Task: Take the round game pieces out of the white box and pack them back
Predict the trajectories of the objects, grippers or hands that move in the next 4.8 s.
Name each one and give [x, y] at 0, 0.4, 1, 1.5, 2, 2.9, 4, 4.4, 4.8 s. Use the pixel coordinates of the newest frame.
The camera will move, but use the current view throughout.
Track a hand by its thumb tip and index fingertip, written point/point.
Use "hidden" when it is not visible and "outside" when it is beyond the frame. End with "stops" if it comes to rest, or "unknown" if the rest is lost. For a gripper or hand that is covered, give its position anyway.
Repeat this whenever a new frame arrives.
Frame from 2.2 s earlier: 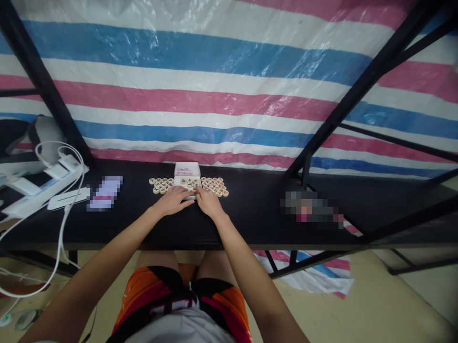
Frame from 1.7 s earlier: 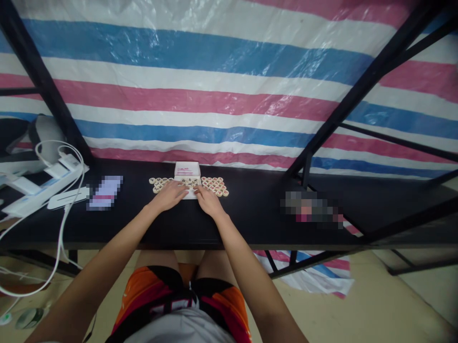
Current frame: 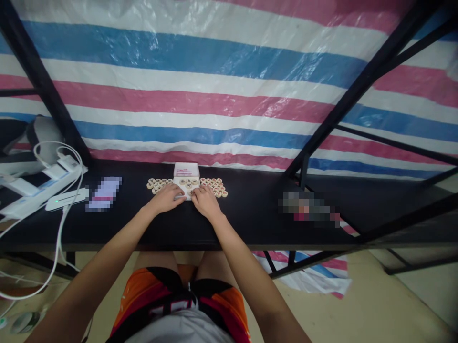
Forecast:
round wooden game piece: hidden hidden [188, 191] [140, 184] [143, 185] [144, 189] [148, 187] [150, 188] [151, 190]
left hand: [186, 197]/[185, 196] [191, 204]/[192, 197] [188, 198]/[190, 195] [143, 183]/[142, 183] [143, 184]/[140, 185] [144, 187]/[140, 188] [149, 186]/[146, 188] [160, 186]/[156, 177] [161, 191]/[158, 182]

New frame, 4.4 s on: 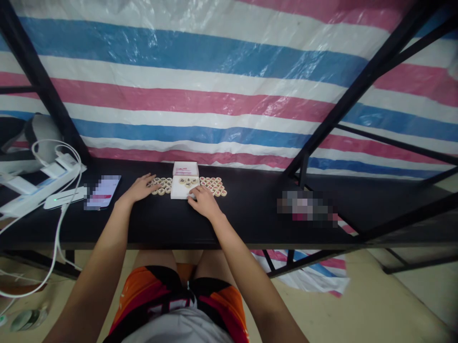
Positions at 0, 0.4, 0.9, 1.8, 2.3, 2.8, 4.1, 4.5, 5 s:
round wooden game piece: [192, 185] [192, 185] [192, 185] [184, 185] [183, 210] [165, 197] hidden hidden [167, 195]
round wooden game piece: [182, 180] [182, 180] [182, 180] [182, 180] [182, 180] [182, 180] [182, 180] [183, 179] [158, 201]
left hand: [159, 185]/[155, 176] [161, 190]/[157, 181] [159, 193]/[156, 182] [168, 184]/[169, 181] [182, 212]/[186, 207] [165, 209]/[167, 206] [183, 181]/[183, 181] [184, 180]/[185, 180] [161, 202]/[163, 202]
right hand: [189, 197]/[189, 195] [190, 197]/[189, 196] [189, 197]/[189, 197] [185, 185]/[187, 183] [186, 213]/[183, 211] [191, 207]/[187, 202] stops

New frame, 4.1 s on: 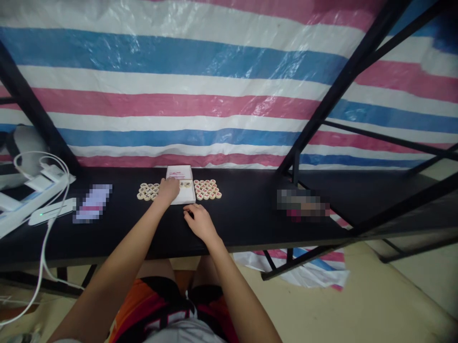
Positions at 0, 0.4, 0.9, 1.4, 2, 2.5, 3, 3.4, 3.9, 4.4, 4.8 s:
round wooden game piece: [176, 185] [177, 184] [151, 209] [151, 212] [152, 204] stops
round wooden game piece: [183, 185] [183, 185] [183, 185] [183, 185] [183, 185] [183, 185] [184, 184] [184, 183] [179, 187] [182, 186] [146, 204]
left hand: [177, 186]/[177, 185] [178, 185]/[179, 185] [154, 209]/[156, 209] [152, 215]/[154, 216] [157, 217]/[156, 207] [167, 207]/[170, 203] [185, 189]/[186, 186] [182, 186]/[185, 187] [175, 191]/[179, 187] [181, 188]/[182, 187] [149, 207]/[148, 206]

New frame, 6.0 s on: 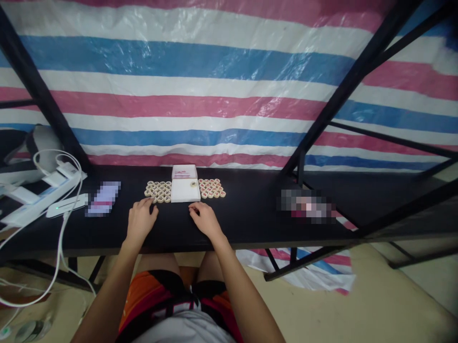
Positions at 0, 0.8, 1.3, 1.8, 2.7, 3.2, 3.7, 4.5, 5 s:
round wooden game piece: [193, 185] [194, 184] [195, 185] [154, 191] [144, 202] [143, 203] [144, 202] stops
left hand: [155, 206]/[155, 199] [192, 186]/[194, 185] [194, 190]/[198, 190] [159, 190]/[159, 189] [147, 205]/[148, 204] [181, 210]/[183, 212] [151, 207]/[148, 205] [154, 208]/[152, 205] [168, 210]/[169, 206]
right hand: [192, 210]/[188, 209] [192, 209]/[188, 208] [193, 209]/[188, 209] [193, 209]/[188, 209] [193, 209]/[188, 209] [215, 198]/[211, 194] [222, 200]/[221, 195] [223, 201]/[222, 197] [225, 199]/[223, 199]

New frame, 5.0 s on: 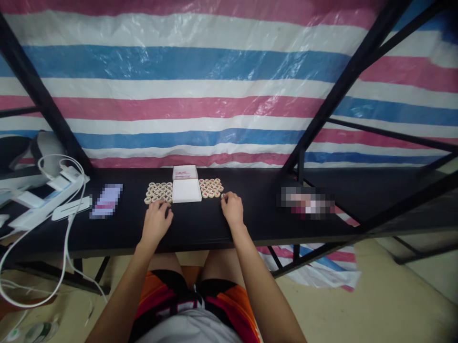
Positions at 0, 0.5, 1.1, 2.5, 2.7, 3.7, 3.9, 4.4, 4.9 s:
round wooden game piece with red marking: [225, 196] [225, 197] [225, 196] [225, 196] [224, 196] [218, 194] [204, 194] [196, 195] [194, 195]
left hand: [170, 210]/[171, 206] [183, 210]/[186, 202] stops
right hand: [225, 198]/[224, 198] [225, 199]/[224, 198] [225, 199]/[224, 198] [225, 199]/[224, 198] [225, 199]/[224, 198] [219, 196]/[218, 193] [205, 197]/[201, 193] [195, 201]/[192, 196] [190, 205]/[187, 197]

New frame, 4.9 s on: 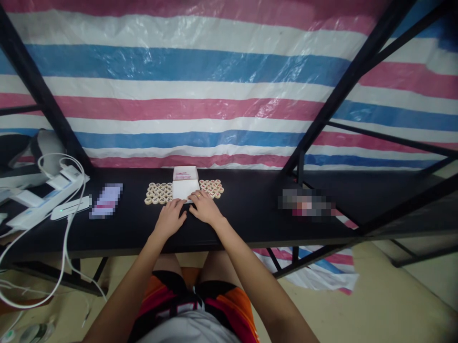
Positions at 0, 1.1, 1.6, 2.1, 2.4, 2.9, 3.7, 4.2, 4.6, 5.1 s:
round wooden game piece with red marking: [218, 195] [218, 195] [217, 196] [213, 193] [193, 195] stops
right hand: [191, 206]/[188, 198] [191, 203]/[192, 200] [218, 199]/[218, 194] [213, 195]/[212, 193] [193, 199]/[190, 198] [191, 205]/[189, 202] stops

